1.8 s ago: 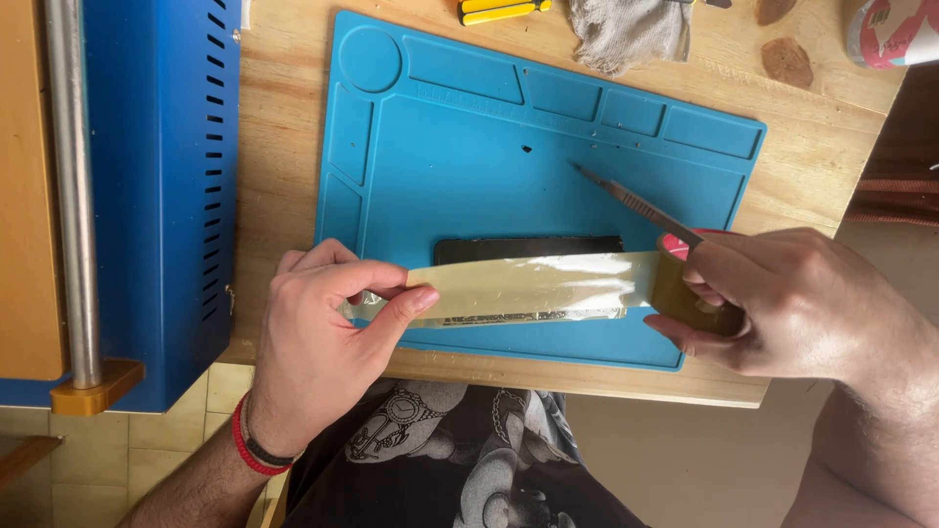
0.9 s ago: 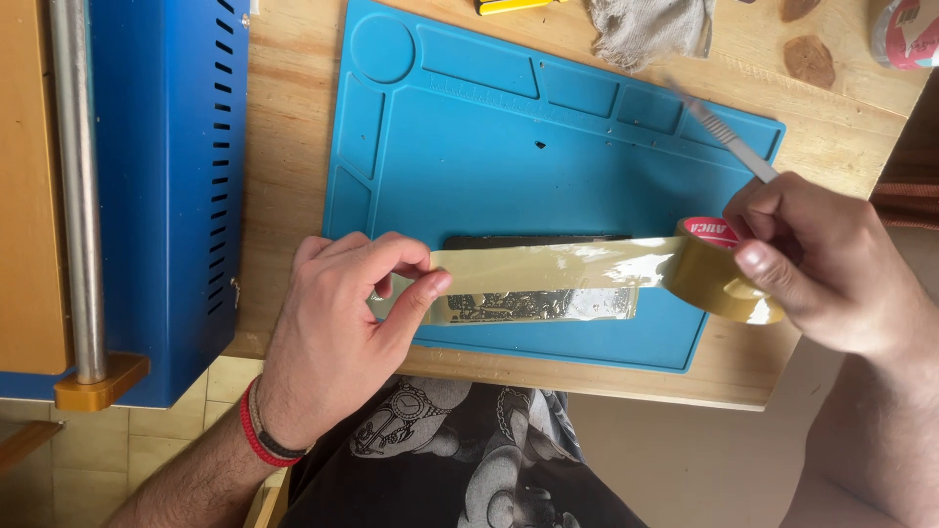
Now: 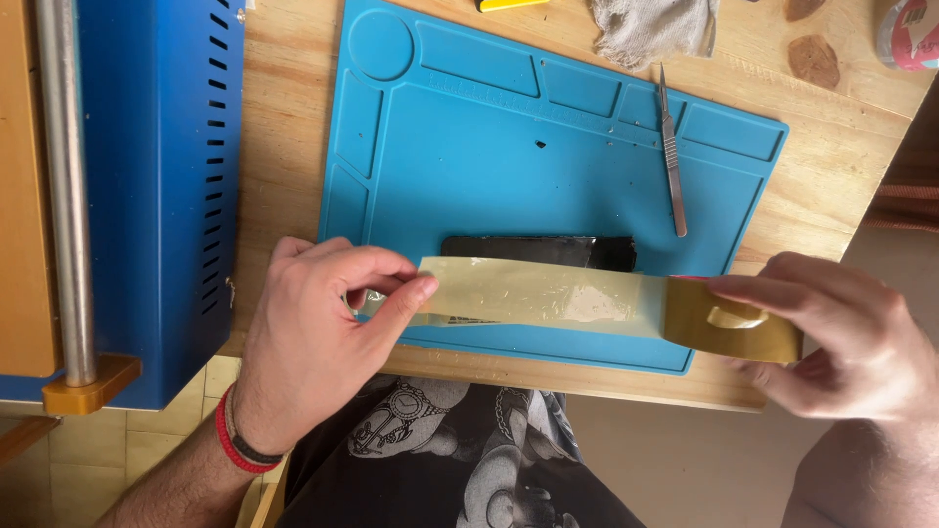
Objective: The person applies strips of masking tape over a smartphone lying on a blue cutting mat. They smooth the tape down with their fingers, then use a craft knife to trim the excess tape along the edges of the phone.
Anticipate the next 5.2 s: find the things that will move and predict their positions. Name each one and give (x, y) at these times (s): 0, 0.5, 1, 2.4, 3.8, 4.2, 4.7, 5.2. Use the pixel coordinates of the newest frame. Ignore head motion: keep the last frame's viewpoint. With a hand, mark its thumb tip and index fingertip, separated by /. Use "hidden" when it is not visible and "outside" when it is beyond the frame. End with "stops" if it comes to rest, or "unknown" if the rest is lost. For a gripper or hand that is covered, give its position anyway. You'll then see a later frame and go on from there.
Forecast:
roll of brown tape: (729, 317) (701, 289) (686, 289) (680, 291) (684, 285) (700, 280) stops
left hand: (436, 283)/(419, 293) (429, 270)/(415, 282) (429, 264)/(414, 272) (445, 269)/(423, 276) (489, 303)/(440, 236) (537, 339)/(530, 261) (544, 381)/(489, 237) (535, 330)/(545, 239)
right hand: (737, 357)/(724, 284) (678, 327)/(683, 260) (655, 321)/(659, 261) (649, 321)/(655, 256) (648, 329)/(659, 252) (451, 461)/(463, 302) (507, 349)/(566, 231) (496, 382)/(543, 239)

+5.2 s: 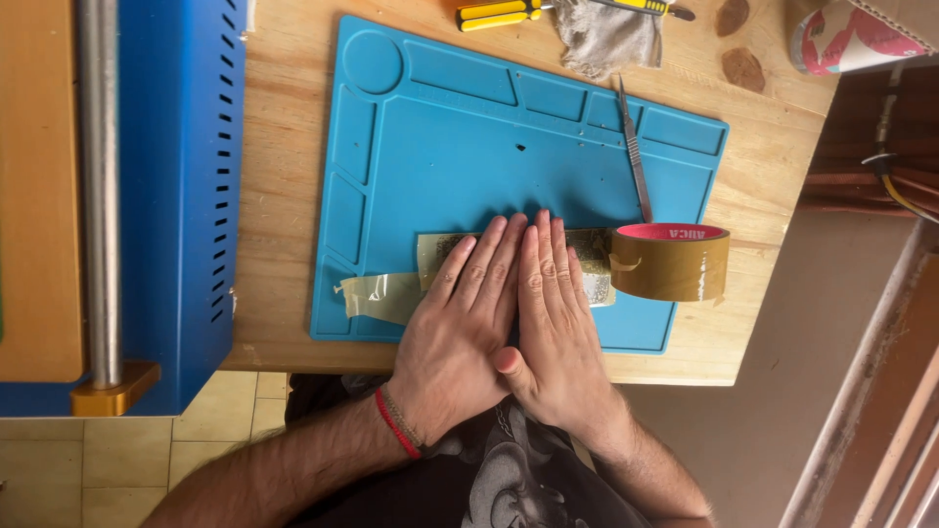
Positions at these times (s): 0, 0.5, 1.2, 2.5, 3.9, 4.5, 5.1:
roll of brown tape: (669, 261) (669, 261) (678, 255) (705, 253) stops
metal craft knife: (634, 151) (634, 151) (634, 151) (634, 151) hidden (637, 301) (637, 285)
left hand: (528, 320)/(531, 235) (565, 386)/(526, 242) (620, 361)/(615, 241) (615, 353)/(617, 238) (600, 354)/(651, 282) (597, 319)/(607, 268) (604, 325)/(624, 249)
right hand: (502, 363)/(530, 233) (548, 326)/(593, 223) (649, 273)/(651, 246) (664, 283)/(678, 226) outside/(873, 209) (638, 311)/(645, 292) (649, 302)/(634, 283)

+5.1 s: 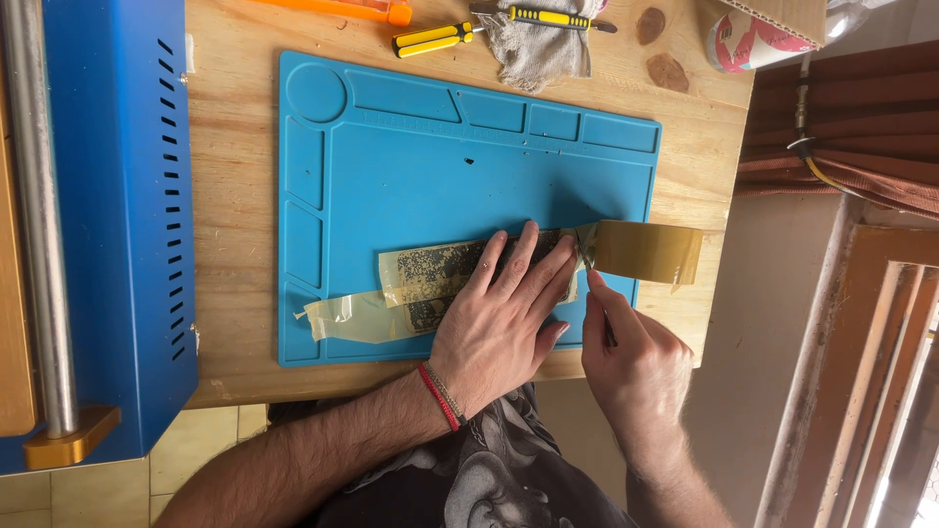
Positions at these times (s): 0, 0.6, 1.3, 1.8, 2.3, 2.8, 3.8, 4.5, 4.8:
roll of brown tape: (646, 251) (646, 251) (649, 255) (707, 166) (704, 70) (704, 70) (704, 70) hidden hidden
metal craft knife: (594, 283) (609, 334) (746, 234) (844, 143) (692, 195) (564, 238) (638, 184) (667, 161) (645, 180)
smartphone screen panel: (478, 282) (478, 282) (478, 282) (478, 282) (478, 282) (478, 282) (466, 290) (459, 257) (453, 261)
left hand: (568, 324)/(577, 251) (570, 326)/(575, 254) (551, 329)/(560, 251) (546, 335)/(563, 258) (550, 333)/(555, 258) (550, 239)/(541, 218) (490, 338)/(456, 256) (475, 277)/(482, 277) (468, 284)/(475, 280)
right hand: (607, 298)/(591, 282) (623, 359)/(609, 330) (664, 246)/(704, 252) (760, 165)/(781, 162) (774, 155)/(743, 155) (566, 247)/(583, 254) (655, 201)/(663, 229) (687, 181)/(665, 202) (659, 180)/(640, 164)

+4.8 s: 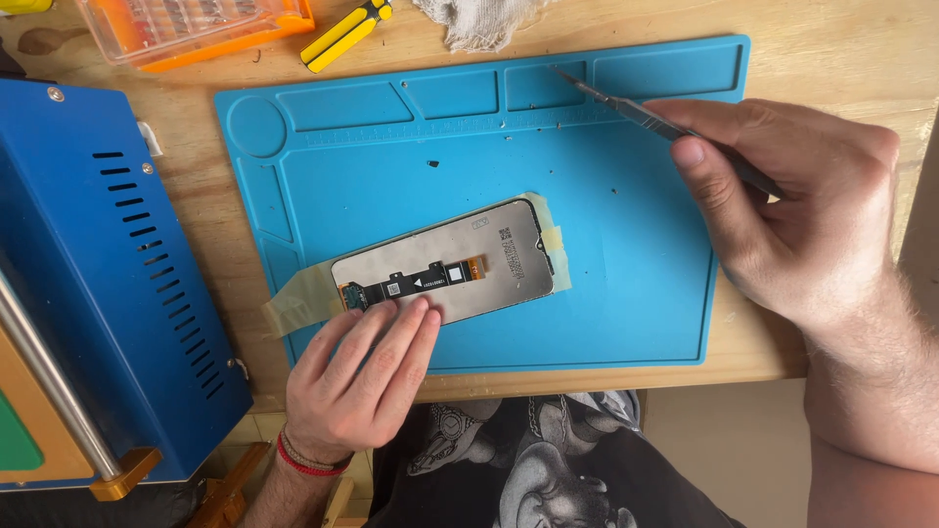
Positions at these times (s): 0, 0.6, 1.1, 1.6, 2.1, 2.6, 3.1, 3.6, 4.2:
metal craft knife: (678, 133) (737, 109) (698, 125) (729, 114) (877, 134) (631, 308) (586, 299) (583, 298) (592, 315)
smartphone screen panel: (443, 271) (488, 305) (460, 310) (461, 297) (462, 295) (456, 284) stops
left hand: (441, 309)/(436, 310) (417, 315)/(423, 297) (409, 331)/(399, 283) (554, 392)/(513, 292) (545, 323)/(530, 264) (547, 284)/(546, 237) (541, 267)/(548, 236) (532, 264)/(546, 247) (541, 270)/(546, 247)
right hand: (682, 140)/(661, 112) (766, 119)/(789, 107) (724, 134)/(750, 122) (740, 111)/(780, 112) (937, 86)/outside (605, 285)/(616, 281) (568, 279)/(580, 276) (568, 277)/(576, 286) (577, 296)/(587, 302)

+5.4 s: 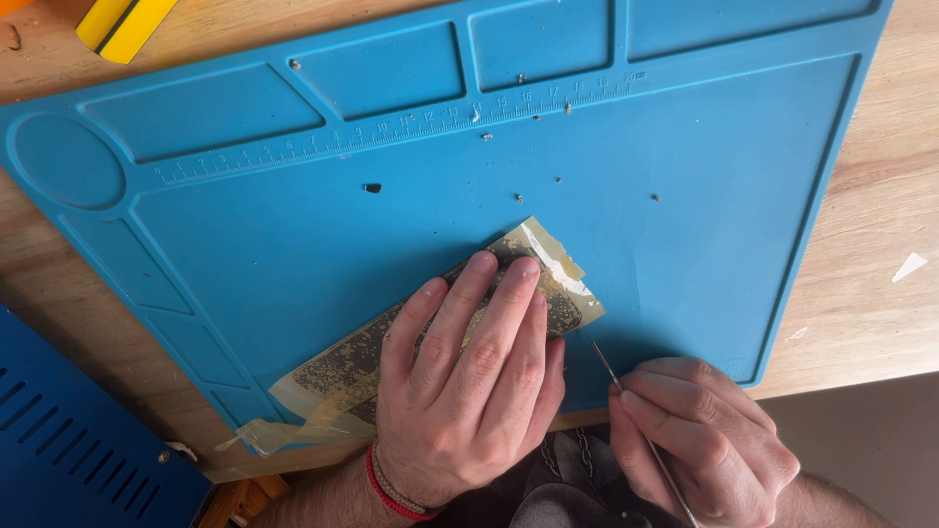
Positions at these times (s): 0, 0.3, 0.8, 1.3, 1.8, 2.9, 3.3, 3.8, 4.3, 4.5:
metal craft knife: (646, 437) (671, 453) (708, 299) (631, 426) stops
smartphone screen panel: (433, 342) (433, 342) (429, 347) (427, 372) (427, 348) stops
long tape scrap: hidden hidden hidden (581, 307) (579, 285) (627, 237) (887, 91) (705, 114) (747, 96) (781, 89)
short tape scrap: hidden hidden hidden hidden hidden (588, 264) (710, 229) (532, 172) (562, 141) (613, 220)
left hand: (555, 344)/(543, 293) (555, 348)/(545, 294) (551, 348)/(500, 254) (560, 360)/(515, 282) (562, 337)/(499, 250) (569, 345)/(504, 263) (560, 343)/(522, 268) (559, 343)/(520, 273) (566, 347)/(520, 273) (557, 338)/(534, 288)
right hand: (614, 393)/(630, 407) (642, 413)/(660, 421) (795, 274)/(705, 281) (594, 369)/(613, 360) (588, 344)/(605, 338) (583, 311)/(602, 272) (707, 268)/(815, 170) (557, 298)/(632, 208) (559, 311)/(658, 179) (618, 296)/(704, 152)

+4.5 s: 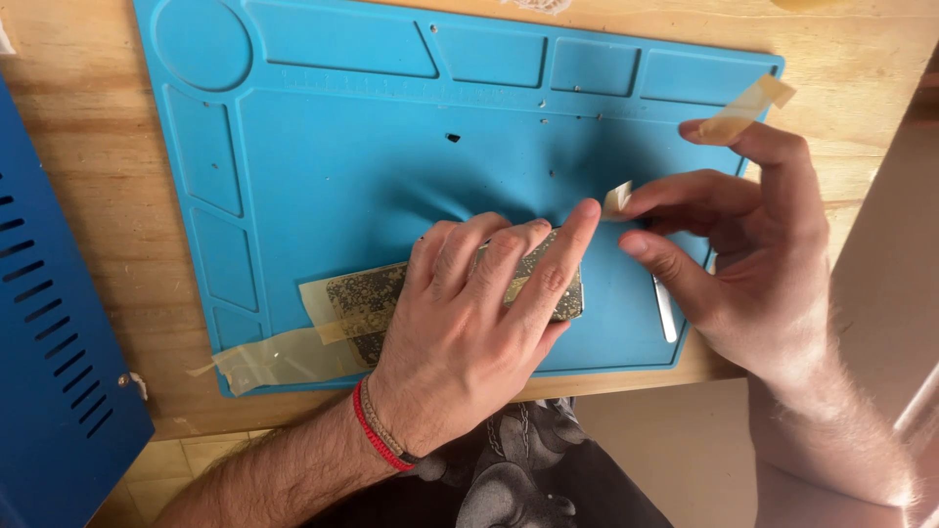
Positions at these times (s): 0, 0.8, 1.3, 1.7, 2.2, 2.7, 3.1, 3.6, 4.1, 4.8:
metal craft knife: (660, 293) (660, 293) (660, 293) (660, 293) (660, 293) (660, 293) (660, 293) (660, 293) (656, 268) (687, 279)
smartphone screen panel: (455, 289) (448, 290) (448, 290) (445, 292) (445, 291) (444, 291) (445, 289) (445, 290) (447, 294) (479, 299)
long tape scrap: (745, 110) (893, 103) (912, 7) (909, 3) outside (825, 48) (777, 78) (731, 108) (750, 117) (750, 117)
short tape scrap: (618, 199) (888, 156) (731, 138) (736, 127) (743, 114) (729, 113) stops
left hand: (555, 295)/(588, 213) (564, 318)/(573, 209) (559, 317)/(572, 211) (563, 316)/(569, 217) (560, 318)/(568, 219) (562, 316)/(567, 220) (565, 315)/(570, 221) (563, 317)/(567, 221) (555, 314)/(585, 226) (640, 353)/(634, 347)
right hand: (625, 245)/(696, 146) (762, 175)/(848, 129) (738, 140)/(865, 61) (736, 128)/(904, 12) (768, 132)/(874, 58) (701, 119)/outside (801, 110)/(826, 130) (731, 96)/(830, 167) (646, 282)/(665, 278) (647, 290)/(660, 300)

